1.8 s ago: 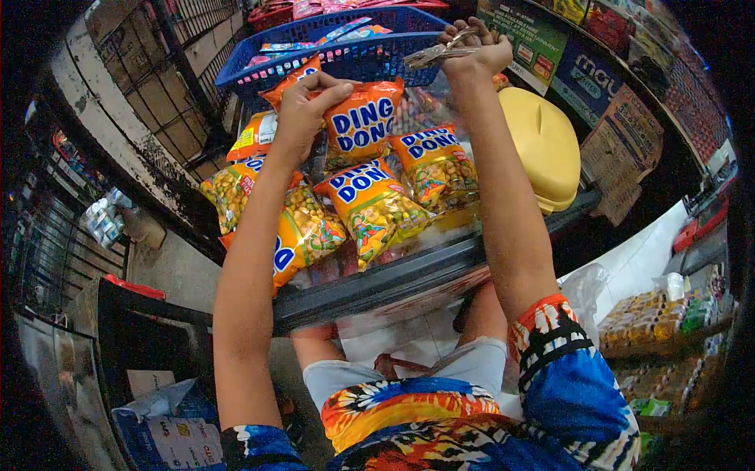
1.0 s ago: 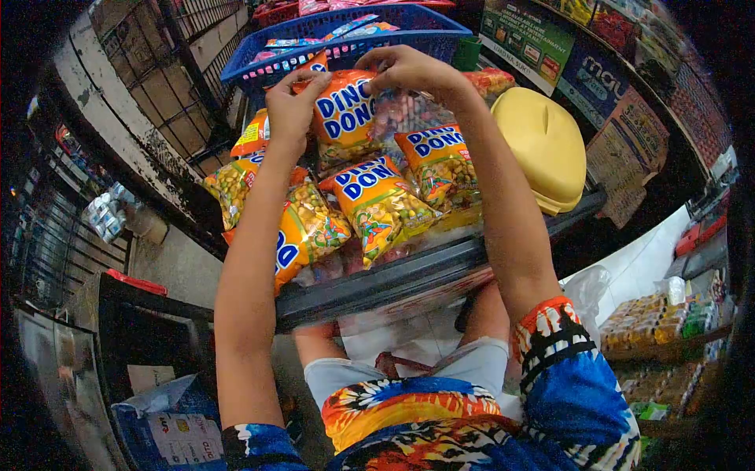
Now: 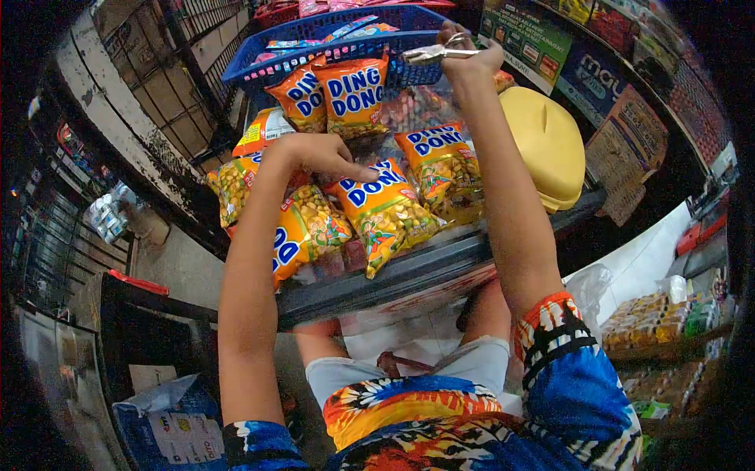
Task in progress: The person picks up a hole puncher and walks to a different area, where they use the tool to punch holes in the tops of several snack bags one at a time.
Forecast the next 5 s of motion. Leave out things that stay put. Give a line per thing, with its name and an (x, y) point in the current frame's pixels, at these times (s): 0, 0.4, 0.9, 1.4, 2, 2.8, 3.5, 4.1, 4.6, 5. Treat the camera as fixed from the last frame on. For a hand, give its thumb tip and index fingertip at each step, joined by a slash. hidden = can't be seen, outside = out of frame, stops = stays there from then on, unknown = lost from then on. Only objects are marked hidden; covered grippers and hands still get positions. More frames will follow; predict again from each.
metal hole puncher: (436, 53) (420, 64) (406, 62) hidden hidden (412, 51) (414, 55) (413, 58) (413, 58) (398, 65)
orange Ding Dong snack bag: (382, 208) (392, 213) (377, 145) (355, 129) (346, 117) (375, 123) (387, 128) (388, 128) (389, 130) (398, 145)
left hand: (369, 180)/(336, 182) (367, 175)/(349, 181) (358, 86)/(352, 88) (343, 75)/(336, 73) (327, 72)/(323, 75) (373, 79)/(362, 78) (384, 80)/(374, 81) (385, 80)/(379, 80) (387, 82)/(379, 79) (397, 95)/(390, 75)
right hand: (487, 39)/(456, 25) (466, 27)/(429, 15) (462, 10)/(416, 6) outside (358, 64)/(365, 59) (494, 2)/outside (485, 8)/outside (482, 13)/(444, 2) (486, 13)/(451, 3) outside

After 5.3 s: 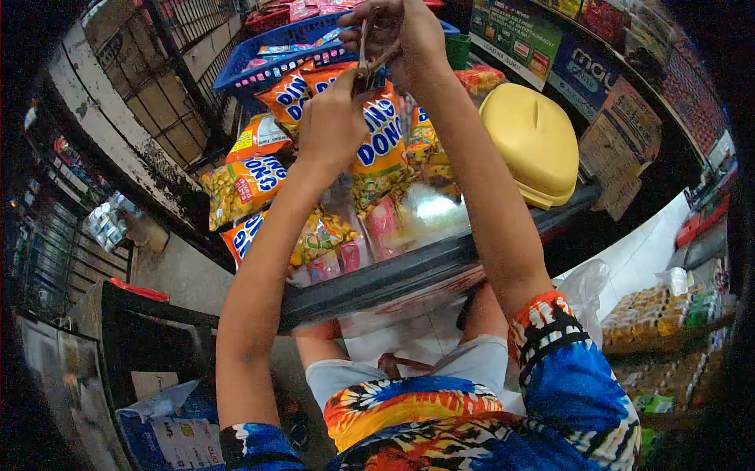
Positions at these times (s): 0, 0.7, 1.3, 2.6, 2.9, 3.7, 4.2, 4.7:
metal hole puncher: (367, 66) (380, 67) (395, 59) (383, 64) (384, 64) (381, 67) (299, 107) (318, 88)
orange Ding Dong snack bag: (379, 144) (387, 144) (371, 142) (379, 141) (382, 141) (383, 141) (349, 190) (349, 190)
left hand: (364, 96)/(359, 73) (367, 98)/(361, 72) (343, 103)/(339, 101) (354, 96)/(346, 99) (357, 92)/(349, 94) (359, 91)/(351, 93) (219, 48)/(303, 45) (261, 19)/(330, 26)
right hand: outside/(366, 7) outside/(396, 13) outside/(409, 3) (446, 2)/(396, 7) (449, 3)/(402, 7) outside/(403, 9) (274, 43)/(252, 97) outside/(281, 63)

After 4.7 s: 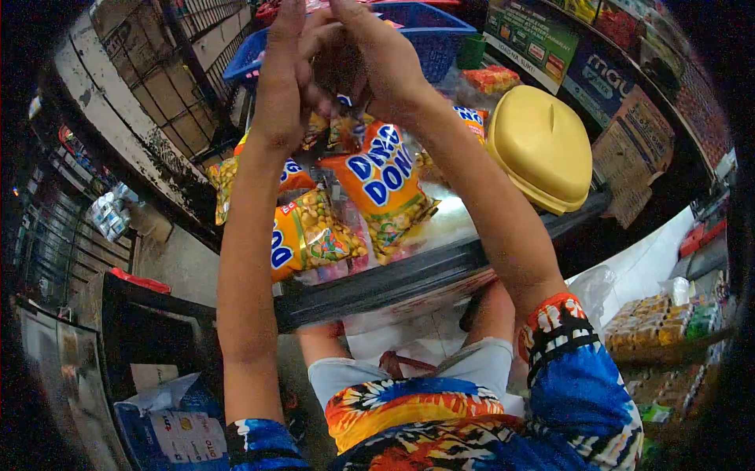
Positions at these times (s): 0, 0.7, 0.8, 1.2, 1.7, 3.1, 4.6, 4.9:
metal hole puncher: (339, 80) (393, 68) (395, 66) (398, 63) (394, 63) (398, 63) (449, 47) (436, 51)
orange Ding Dong snack bag: (385, 183) (392, 162) (391, 160) (387, 138) (388, 139) (391, 139) (376, 135) (375, 135)
left hand: (282, 3)/(352, 17) (361, 119)/(355, 118) (361, 113)/(354, 114) (356, 96)/(353, 96) (358, 93)/(349, 92) (363, 92)/(359, 90) (343, 92)/(345, 90) (344, 93)/(355, 87)
right hand: outside/(300, 52) outside/(397, 0) outside/(404, 0) outside (460, 2)/(417, 1) outside/(410, 4) (515, 24)/(481, 6) outside

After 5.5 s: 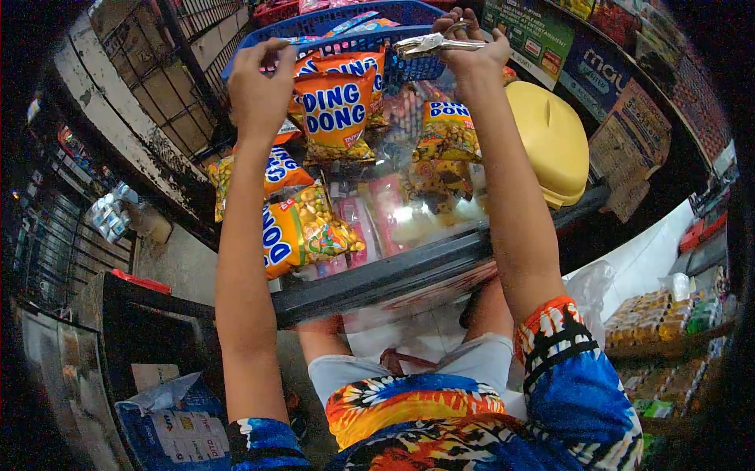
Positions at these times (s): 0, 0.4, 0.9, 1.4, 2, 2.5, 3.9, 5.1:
metal hole puncher: (434, 44) (435, 38) (452, 33) (451, 39) (465, 37) hidden hidden hidden
orange Ding Dong snack bag: (335, 115) (334, 117) (316, 106) stops
orange Ding Dong snack bag: (448, 130) (448, 130) (448, 130) (444, 139) (390, 122) (390, 127) (396, 151) (395, 150)
left hand: (295, 51)/(282, 39) (329, 114)/(315, 75) (416, 112)/(412, 93) (458, 112)/(479, 101) (384, 98)/(378, 84) (368, 82)/(374, 85) (371, 97)/(378, 98) (370, 98)/(377, 99)
right hand: (492, 31)/(465, 12) (492, 18)/(469, 2) (509, 24)/(491, 6) (505, 28)/(492, 11) (518, 10)/outside (380, 51)/(388, 59) (368, 93)/(381, 100) (369, 91)/(382, 99)

